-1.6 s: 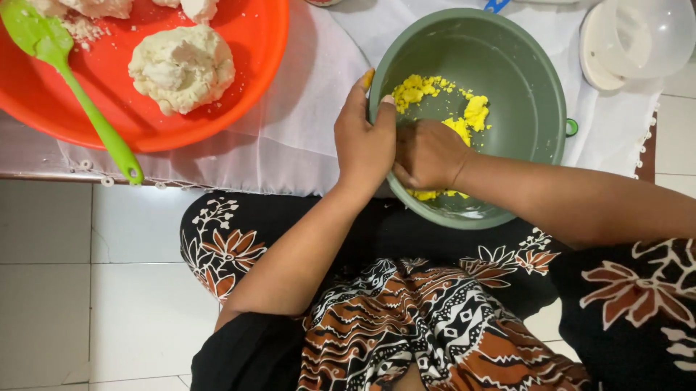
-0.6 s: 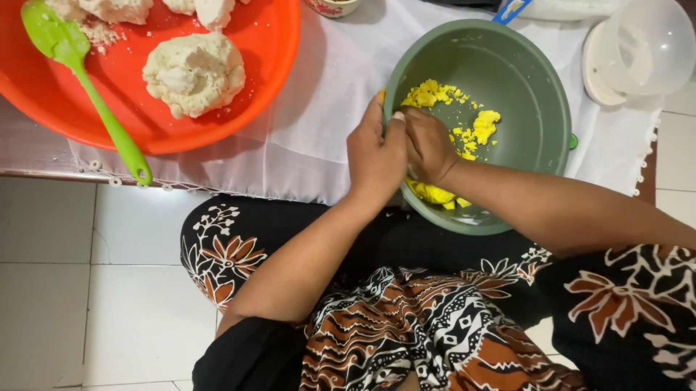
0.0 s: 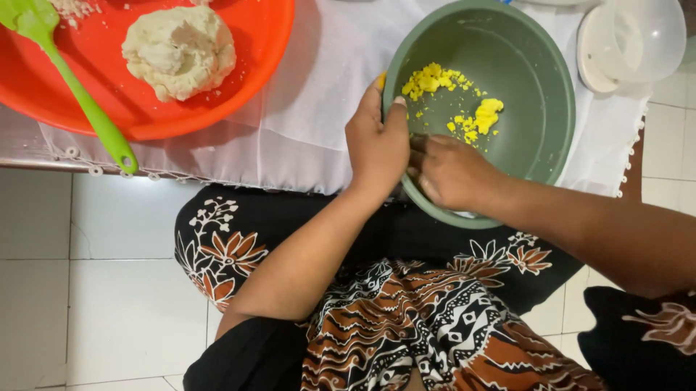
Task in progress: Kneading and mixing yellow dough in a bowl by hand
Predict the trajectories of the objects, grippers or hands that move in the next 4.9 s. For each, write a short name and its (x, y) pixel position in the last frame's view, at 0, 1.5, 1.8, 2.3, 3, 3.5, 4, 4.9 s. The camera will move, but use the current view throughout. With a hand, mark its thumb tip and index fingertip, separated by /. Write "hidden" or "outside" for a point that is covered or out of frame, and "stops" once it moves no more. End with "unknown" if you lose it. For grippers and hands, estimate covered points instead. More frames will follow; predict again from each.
green plastic bowl: (478, 113) (497, 52) (495, 66) (483, 87) (498, 94) (486, 89) (463, 102) (462, 107)
yellow dough: (444, 147) (442, 100) (446, 111) (441, 125) (451, 131) (421, 118) (404, 156) (413, 139)
left hand: (397, 109)/(391, 74) (401, 111)/(382, 65) (401, 102)/(389, 63) (377, 80)/(391, 35) (399, 93)/(410, 50) (391, 105)/(385, 50) (372, 81)/(374, 34) (374, 90)/(375, 47)
right hand: (414, 172)/(405, 158) (471, 54)/(460, 77) (485, 58)/(472, 84) (440, 119)/(455, 85) (393, 136)/(392, 129) (414, 62)/(418, 78) (396, 150)/(382, 131) (414, 96)/(420, 97)

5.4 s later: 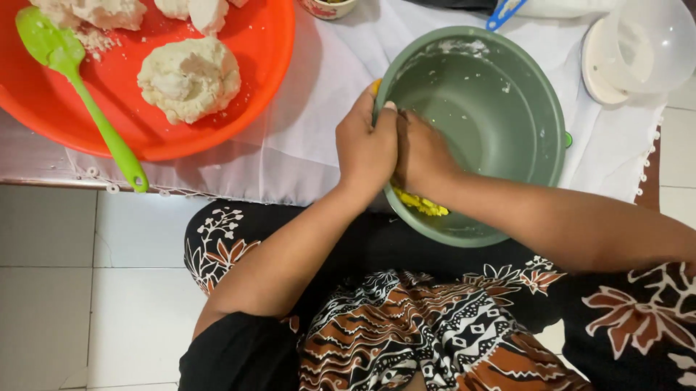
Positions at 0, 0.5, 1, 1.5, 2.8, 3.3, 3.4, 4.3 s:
green plastic bowl: (470, 136) (474, 130) (463, 141) (475, 137) (493, 95) (478, 98) (479, 96) (454, 99)
yellow dough: (415, 190) (423, 171) (403, 188) (430, 184) (439, 136) (415, 132) (412, 135) (429, 121)
left hand: (387, 112)/(387, 81) (401, 100)/(389, 73) (388, 108)/(380, 83) (398, 108)/(393, 83) (404, 130)/(396, 83) (378, 80)/(404, 35) (379, 78)/(402, 32) (368, 70)/(380, 41)
right hand: (388, 145)/(389, 129) (403, 88)/(393, 105) (398, 188)/(412, 186) (383, 161)/(403, 158) (405, 109)/(417, 121) (407, 121)/(403, 80) (409, 118)/(389, 97) (460, 64)/(438, 75)

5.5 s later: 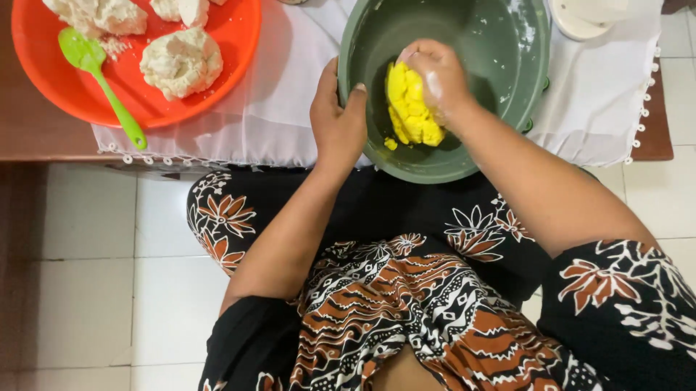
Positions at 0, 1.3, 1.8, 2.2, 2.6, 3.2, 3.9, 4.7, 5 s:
green plastic bowl: (444, 76) (446, 76) (439, 76) (434, 80) (440, 82) (456, 83) (449, 88) (433, 94) (430, 98)
yellow dough: (413, 104) (414, 119) (414, 119) (446, 99) (406, 133) (410, 124) (421, 131) (426, 109) (391, 153)
left hand: (358, 95)/(350, 59) (352, 100)/(355, 53) (346, 88)/(348, 42) (342, 68)/(358, 28) (352, 57)/(371, 12) (366, 110)/(359, 80) (359, 66)/(360, 43) (358, 42)/(365, 22) (353, 46)/(359, 29)
right hand: (414, 59)/(404, 61) (397, 105)/(403, 110) (375, 136)/(381, 131) (446, 56)/(433, 63) (373, 144)/(373, 143) (401, 86)/(395, 90) (378, 146)/(381, 143) (410, 77)/(408, 82) (375, 162)/(376, 162)

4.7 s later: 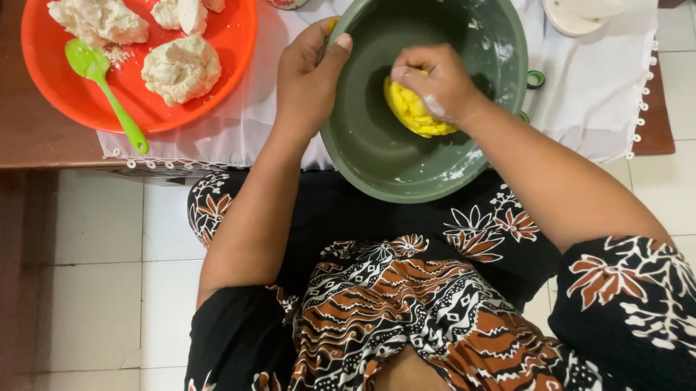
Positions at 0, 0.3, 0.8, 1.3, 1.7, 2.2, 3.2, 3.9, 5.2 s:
green plastic bowl: (424, 92) (421, 97) (419, 90) (415, 122) (430, 106) (444, 100) (446, 97) (447, 99) (454, 118)
yellow dough: (418, 108) (383, 152) (413, 128) (470, 91) (423, 112) (435, 85) (435, 85) (435, 85) (446, 128)
left hand: (344, 42)/(350, 23) (339, 47)/(345, 30) (339, 38)/(348, 24) (337, 163)/(336, 159) (389, 184)/(392, 200) (350, 55)/(356, 44) (358, 68)/(364, 69) (361, 71)/(366, 69) (371, 95)/(372, 80)
right hand: (400, 76)/(399, 82) (367, 161)/(368, 161) (403, 93)/(397, 99) (499, 40)/(483, 43) (388, 103)/(385, 104) (411, 51)/(412, 53) (434, 56)/(437, 73) (455, 71)/(460, 68) (428, 99)/(438, 84)

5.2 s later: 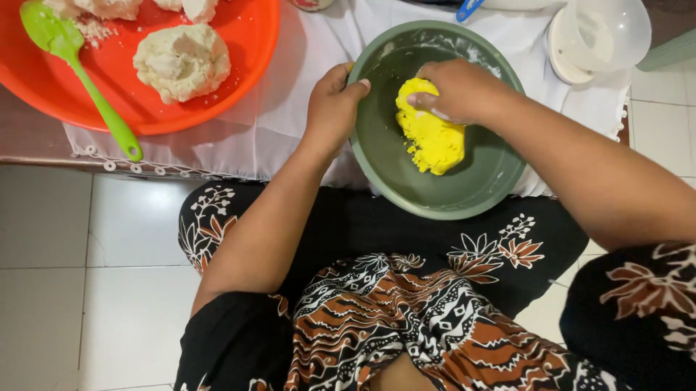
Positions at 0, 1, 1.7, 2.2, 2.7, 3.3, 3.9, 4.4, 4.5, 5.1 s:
green plastic bowl: (437, 119) (444, 132) (445, 145) (455, 124) (420, 98) (424, 85) (413, 92) (421, 99) (426, 98) (428, 111)
yellow dough: (432, 128) (421, 151) (422, 187) (421, 164) (408, 123) (408, 123) (408, 123) (404, 121) (397, 126) (373, 156)
left hand: (365, 85)/(366, 70) (373, 94)/(375, 83) (368, 92)/(372, 78) (385, 113)/(368, 88) (339, 84)/(331, 67) (357, 105)/(327, 83) (336, 95)/(342, 54) (339, 105)/(342, 73) (342, 103)/(342, 70) (355, 97)/(353, 78)
right hand: (415, 98)/(424, 83) (382, 101)/(402, 106) (414, 186)/(402, 165) (408, 130)/(418, 134) (452, 101)/(454, 105) (452, 82)/(455, 92) (432, 106)/(433, 92) (420, 137)/(409, 85) (414, 143)/(397, 92) (358, 132)/(367, 133)

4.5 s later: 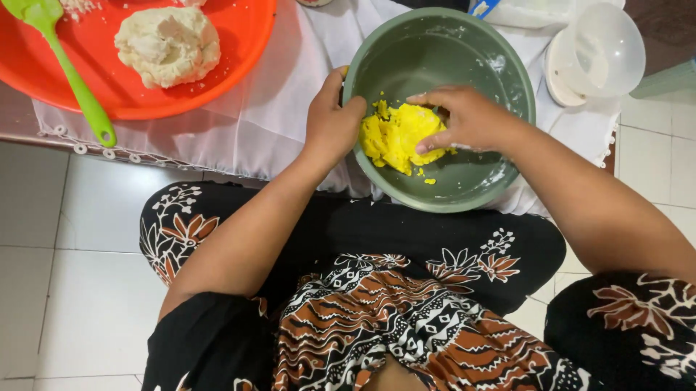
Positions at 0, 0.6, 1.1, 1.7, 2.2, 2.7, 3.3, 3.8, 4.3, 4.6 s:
green plastic bowl: (439, 110) (438, 113) (444, 122) (442, 113) (453, 123) (450, 123) (453, 118) (439, 111) (450, 100) (488, 74)
yellow dough: (408, 136) (381, 164) (393, 161) (396, 169) (404, 166) (394, 159) (400, 162) (400, 171) (406, 153) (462, 101)
left hand: (356, 106)/(358, 71) (372, 103)/(369, 82) (377, 104)/(375, 85) (369, 102)/(372, 84) (379, 110)/(378, 87) (376, 106)/(377, 85) (383, 98)/(384, 86) (368, 93)/(371, 81) (375, 99)/(374, 69) (377, 94)/(394, 33)
right hand: (423, 155)/(411, 100) (368, 138)/(376, 140) (371, 115)/(382, 129) (391, 190)/(398, 178) (375, 144)/(388, 140) (393, 134)/(384, 138) (387, 108)/(382, 112) (400, 183)/(390, 166) (380, 142)/(384, 136) (487, 68)/(464, 65)

